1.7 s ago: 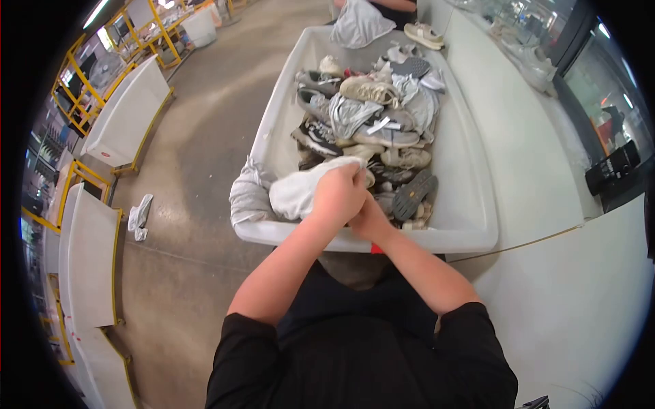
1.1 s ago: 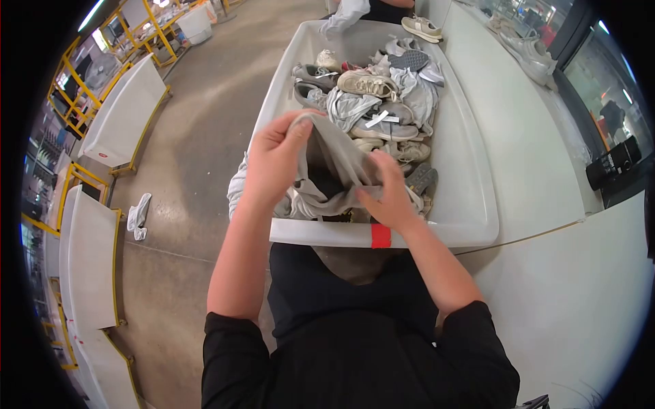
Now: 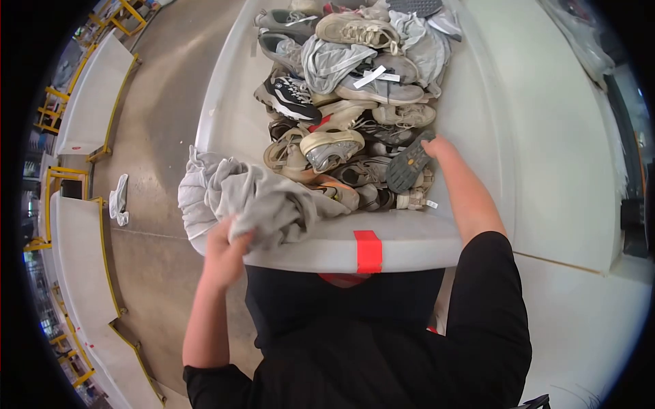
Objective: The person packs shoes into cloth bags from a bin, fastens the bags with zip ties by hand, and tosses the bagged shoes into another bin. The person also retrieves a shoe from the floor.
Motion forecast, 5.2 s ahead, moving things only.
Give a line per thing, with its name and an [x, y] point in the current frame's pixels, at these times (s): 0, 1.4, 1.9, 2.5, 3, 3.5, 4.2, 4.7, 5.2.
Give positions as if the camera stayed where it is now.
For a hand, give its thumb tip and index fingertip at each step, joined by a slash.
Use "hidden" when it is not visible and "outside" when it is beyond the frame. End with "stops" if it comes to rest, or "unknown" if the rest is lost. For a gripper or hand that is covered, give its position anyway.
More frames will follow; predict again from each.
light grey cloth bag: [268, 204] [230, 139] [326, 241] [358, 219] [395, 281] [488, 216] [397, 232] [434, 246] [438, 276]
dark grey sneaker: [409, 164] [466, 229] [512, 338] hidden hidden hidden hidden hidden hidden
left hand: [245, 226]/[249, 224] [134, 27]/[170, 23] [392, 113]/[365, 101] [465, 287]/[467, 267] [426, 283]/[426, 259] [343, 211]/[346, 202] [232, 171]/[240, 158] [196, 183]/[214, 158] [168, 225]/[186, 192]
right hand: [421, 141]/[436, 133] [480, 261]/[504, 226] [522, 317]/[559, 247] [355, 224]/[349, 188] [445, 257]/[441, 233] [624, 169]/[620, 137] [554, 234]/[542, 217] [599, 219]/[598, 193] [613, 229]/[611, 212]

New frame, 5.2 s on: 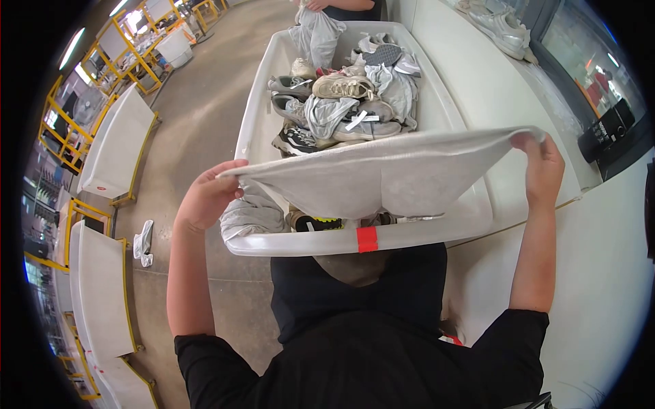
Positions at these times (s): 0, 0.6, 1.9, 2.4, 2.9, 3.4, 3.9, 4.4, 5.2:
light grey cloth bag: [379, 176] [368, 155] [331, 132] [347, 158] [335, 184] [329, 190] [325, 189] [321, 183] [312, 203]
left hand: [235, 177]/[248, 162] [223, 122]/[239, 116] [285, 76]/[299, 81] [331, 154]/[328, 125] [333, 167]/[329, 157] [326, 174]/[322, 170] [325, 175]/[321, 171] [324, 174]/[317, 169] [318, 196]/[314, 165]
right hand: [526, 133]/[521, 126] [514, 94]/[503, 92] [379, 83]/[368, 86] [340, 140]/[347, 112] [449, 86]/[450, 74] [546, 93]/[551, 99] [553, 92]/[555, 94] [532, 114]/[532, 119] [336, 181]/[337, 175]

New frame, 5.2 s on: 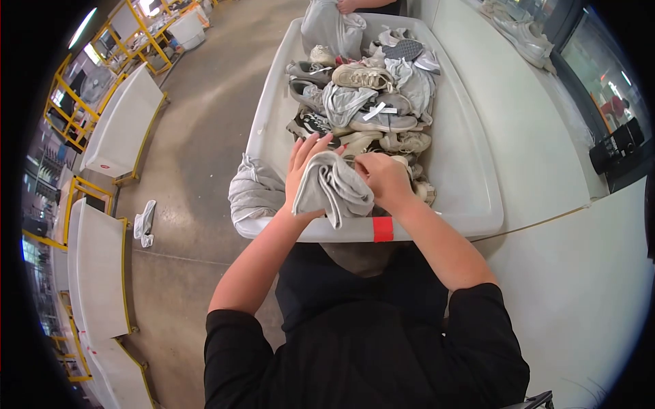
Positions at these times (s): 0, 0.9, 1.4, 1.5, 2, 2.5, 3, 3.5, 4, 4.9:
light grey cloth bag: [336, 187] [323, 185] [321, 193] stops
white zip tie: [350, 157] [322, 207] [322, 212] stops
left hand: [343, 181]/[342, 149] [310, 171]/[324, 170] [312, 198]/[320, 189] [312, 198]/[319, 189] [313, 199]/[319, 191] [314, 201]/[321, 192] [314, 203]/[320, 193] [315, 206]/[320, 195] [315, 207]/[320, 196] [320, 200]/[320, 193]
right hand: [360, 167]/[362, 161] [330, 216]/[326, 209] [329, 224]/[324, 223] [327, 226]/[323, 225] [325, 228]/[322, 226] [325, 228]/[322, 226] [326, 228]/[321, 226] [325, 230]/[325, 226] [326, 229]/[325, 226] [329, 224]/[325, 224]

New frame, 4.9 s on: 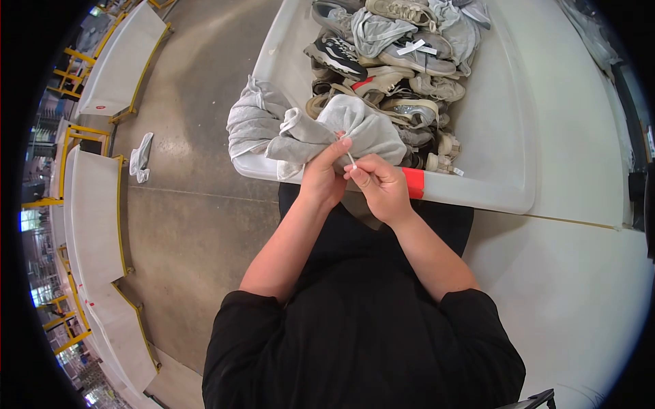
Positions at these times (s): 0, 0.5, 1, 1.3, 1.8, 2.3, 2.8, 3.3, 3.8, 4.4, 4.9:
light grey cloth bag: [345, 131] [344, 131] [345, 129] [344, 129] [345, 129] [323, 125] [360, 105] [371, 93] [488, 180] [396, 151] [342, 118]
white zip tie: [351, 158] [350, 161] [348, 158] [350, 159] [352, 163] [370, 123] [389, 95] [407, 78] hidden hidden hidden
left hand: [346, 140]/[344, 130] [345, 143]/[346, 134] [340, 134]/[346, 130] [343, 137]/[345, 131] [347, 143]/[348, 135] [368, 119]/[357, 105] [361, 89]/[352, 68] [336, 68]/[352, 51] [438, 214]/[463, 184] [436, 230]/[455, 213] [454, 129]/[445, 102]
right hand: [353, 172]/[348, 171] [353, 169]/[346, 169] [352, 170]/[345, 167] [352, 171]/[345, 167] [353, 164]/[347, 162] [380, 126]/[379, 120] [410, 77]/[401, 80] [431, 48]/[423, 54] [340, 91]/[343, 96] [341, 125]/[343, 128] [435, 162]/[435, 162]

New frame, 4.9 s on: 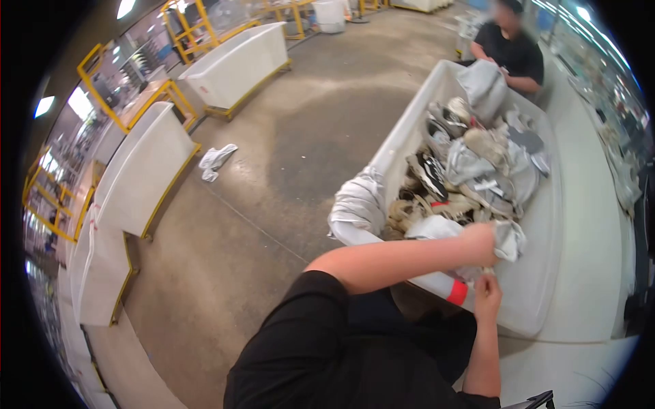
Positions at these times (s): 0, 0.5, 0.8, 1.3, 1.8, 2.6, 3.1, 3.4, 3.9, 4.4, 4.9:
light grey cloth bag: [455, 235] [296, 45] [100, 122] hidden hidden hidden hidden hidden hidden hidden hidden
left hand: [501, 259]/[501, 240] [165, 103]/[168, 96] [156, 187]/[169, 180] [311, 193]/[321, 194] unknown
right hand: [480, 280]/[479, 280] [463, 283]/[465, 284] [462, 283]/[464, 285] [464, 284]/[465, 287] stops

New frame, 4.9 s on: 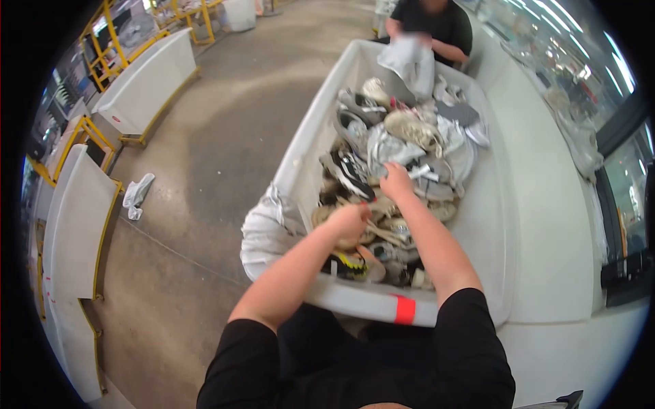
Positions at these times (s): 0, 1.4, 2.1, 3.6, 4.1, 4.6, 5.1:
light grey cloth bag: [389, 153] [401, 247] [447, 231] [312, 234] [311, 235] [320, 239] [346, 279]
pair of neon yellow, black and grey sneakers: [351, 266] [351, 266] [351, 266] [365, 264] [365, 261] [457, 261] [457, 309]
left hand: [363, 222]/[368, 217] [366, 196]/[366, 182] [280, 107]/[301, 99] [249, 243]/[248, 242] [253, 240]/[252, 240] [255, 240]/[251, 236] [359, 238]/[357, 222]
right hand: [382, 176]/[385, 165] [491, 244]/[490, 242] [578, 199]/[576, 189] [370, 267]/[365, 250] [374, 260]/[365, 249] [474, 268]/[471, 255] [484, 290]/[470, 279]

